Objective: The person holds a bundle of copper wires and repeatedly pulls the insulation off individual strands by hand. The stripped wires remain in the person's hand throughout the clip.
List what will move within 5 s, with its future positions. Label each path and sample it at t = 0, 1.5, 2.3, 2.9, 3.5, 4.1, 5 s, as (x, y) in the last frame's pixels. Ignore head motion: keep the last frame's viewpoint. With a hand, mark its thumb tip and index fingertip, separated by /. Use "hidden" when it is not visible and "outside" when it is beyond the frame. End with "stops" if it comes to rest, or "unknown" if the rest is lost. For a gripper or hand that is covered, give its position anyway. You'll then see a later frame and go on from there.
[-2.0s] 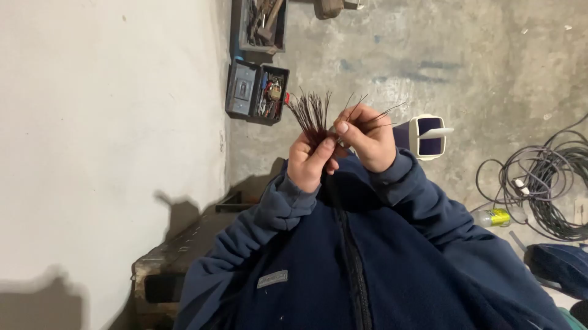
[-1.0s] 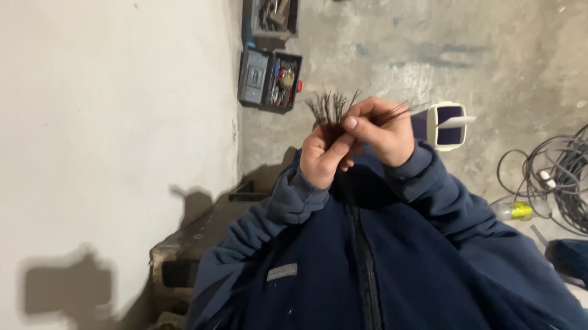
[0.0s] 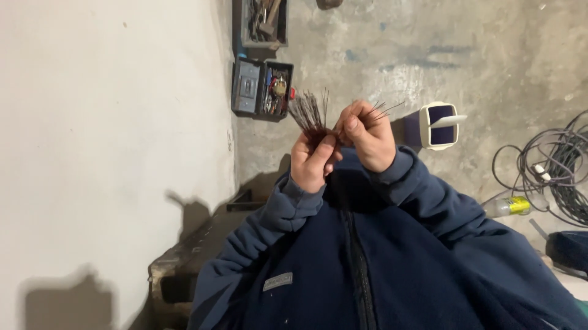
bundle of copper wires: (316, 134) (308, 134) (317, 139) (305, 131) (312, 129) (303, 132) (329, 143)
left hand: (329, 138)/(333, 137) (321, 140)/(318, 119) (324, 145)/(325, 121) (320, 137)/(318, 117) (323, 139)/(320, 116) (315, 139)/(321, 133) (339, 150)/(343, 144)
right hand: (351, 120)/(348, 126) (340, 164)/(338, 156) (346, 165)/(350, 170) (375, 146)/(359, 160) (380, 174)/(383, 166) (361, 159)/(366, 182) (349, 142)/(352, 139)

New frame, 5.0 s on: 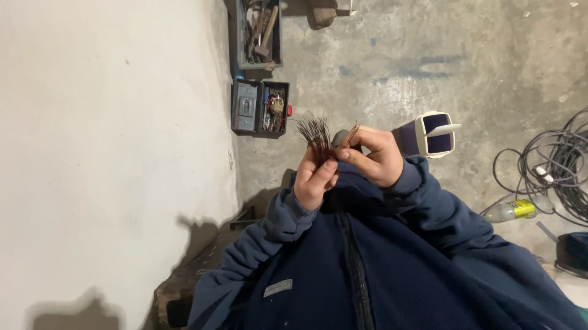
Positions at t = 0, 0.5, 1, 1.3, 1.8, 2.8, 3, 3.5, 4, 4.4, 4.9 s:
left hand: (332, 160)/(336, 153) (329, 159)/(330, 156) (328, 160)/(330, 159) (329, 162)/(330, 156) (322, 161)/(324, 154) (325, 159)/(326, 150) (327, 159)/(328, 149) (327, 161)/(329, 149) (325, 160)/(324, 151) stops
right hand: (341, 152)/(344, 148) (342, 154)/(342, 149) (348, 156)/(349, 148) (342, 158)/(338, 150) (359, 148)/(349, 143) (335, 143)/(333, 145) (333, 146)/(330, 143) (335, 148)/(333, 147) (336, 145)/(334, 143) (346, 140)/(343, 143) (345, 139)/(342, 140)

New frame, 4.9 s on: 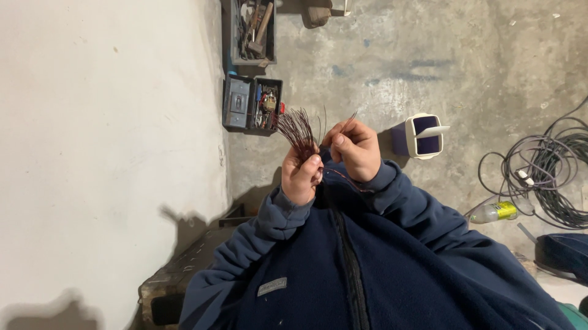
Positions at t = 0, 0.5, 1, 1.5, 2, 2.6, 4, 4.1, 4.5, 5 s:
right hand: (338, 135)/(335, 136) (332, 148)/(322, 132) (340, 145)/(337, 142) (327, 147)/(326, 146) (327, 147)/(325, 146) (332, 145)/(330, 146) (326, 146)/(322, 143) stops

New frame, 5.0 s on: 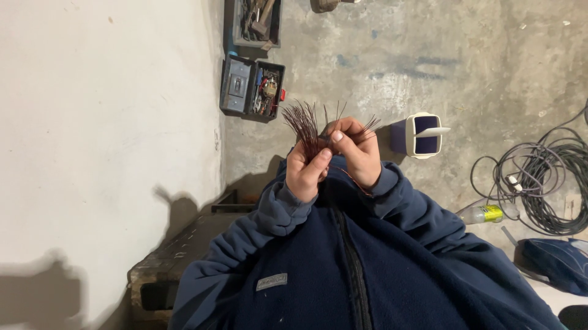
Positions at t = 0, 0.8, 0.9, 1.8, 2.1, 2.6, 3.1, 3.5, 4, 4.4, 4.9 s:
bundle of copper wires: (311, 143) (299, 135) (306, 132) (305, 160) (304, 166) (298, 162) (292, 149) (289, 150) (318, 150) (314, 148) (316, 141)
left hand: (327, 151)/(330, 148) (316, 142)/(317, 134) (322, 138)/(329, 132) (315, 162)/(319, 145) (316, 166)/(318, 148) (311, 161)/(316, 147) (303, 157)/(305, 133) (303, 157)/(307, 137) (335, 166)/(338, 157) (325, 160)/(330, 152) (324, 149)/(330, 148)
right hand: (336, 134)/(333, 135) (441, 125)/(433, 118) (373, 158)/(362, 162) (346, 189)/(342, 152) (341, 171)/(336, 175) (344, 184)/(368, 178) (352, 167)/(360, 154) (352, 188)/(361, 165) (356, 171)/(365, 192) (356, 173)/(370, 165) (342, 184)/(348, 199)

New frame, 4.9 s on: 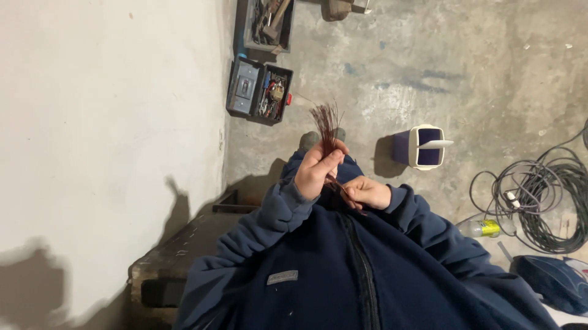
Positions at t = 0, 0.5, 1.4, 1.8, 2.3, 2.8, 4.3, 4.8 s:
bundle of copper wires: (329, 145) (340, 159) (329, 144) (326, 145) (330, 145) (324, 144) (332, 152) (331, 153)
left hand: (338, 153)/(344, 153) (349, 173)/(359, 163) (340, 155)/(342, 149) (336, 153)/(339, 148) (342, 157)/(339, 152) (328, 152)/(333, 149) (340, 160)/(349, 156) (339, 159)/(349, 152)
right hand: (351, 190)/(355, 206) (351, 159)/(353, 144) (357, 146)/(359, 146) (360, 139)/(357, 132) (344, 150)/(342, 142) (366, 150)/(359, 147) (346, 151)/(346, 154) (346, 151)/(346, 140)

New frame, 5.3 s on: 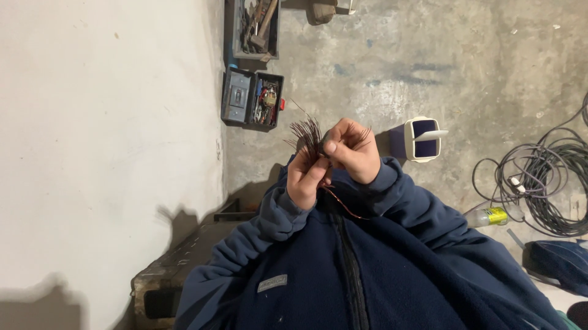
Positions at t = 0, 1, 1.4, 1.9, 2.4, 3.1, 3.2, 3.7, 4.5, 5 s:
bundle of copper wires: (313, 152) (310, 148) (308, 147) (317, 154) (319, 146) (302, 153) (300, 150) (302, 165) (298, 136) (303, 149)
left hand: (323, 161)/(329, 154) (320, 156)/(325, 158) (322, 157)/(324, 145) (327, 150)/(330, 131) (322, 152)/(327, 132) (313, 156)/(317, 141) (312, 156)/(317, 141) (308, 162)/(307, 149) (311, 144)/(314, 130) (318, 157)/(320, 147)
right hand: (329, 143)/(334, 145) (341, 139)/(338, 138) (413, 117)/(392, 129) (338, 164)/(344, 153) (346, 161)/(352, 148) (352, 165)/(354, 149) (350, 173)/(354, 158) (367, 188)/(355, 188) (354, 169)/(364, 153) (368, 174)/(362, 154)

